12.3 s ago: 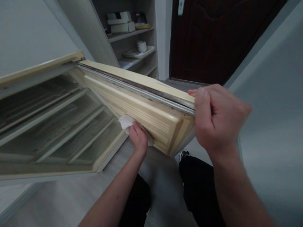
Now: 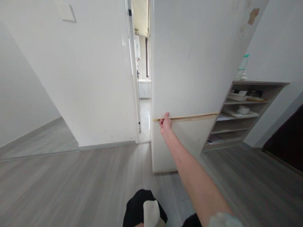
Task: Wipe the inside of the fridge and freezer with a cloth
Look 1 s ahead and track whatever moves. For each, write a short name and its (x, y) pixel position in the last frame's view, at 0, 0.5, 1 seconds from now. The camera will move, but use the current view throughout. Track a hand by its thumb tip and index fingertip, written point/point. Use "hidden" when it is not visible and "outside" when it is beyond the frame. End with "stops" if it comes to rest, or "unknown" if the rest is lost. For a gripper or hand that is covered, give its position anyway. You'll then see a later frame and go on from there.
large white fridge door with shelves: (194, 57) outside outside
right hand: (168, 112)/(165, 117) (252, 166)/(245, 166) (278, 207)/(275, 216)

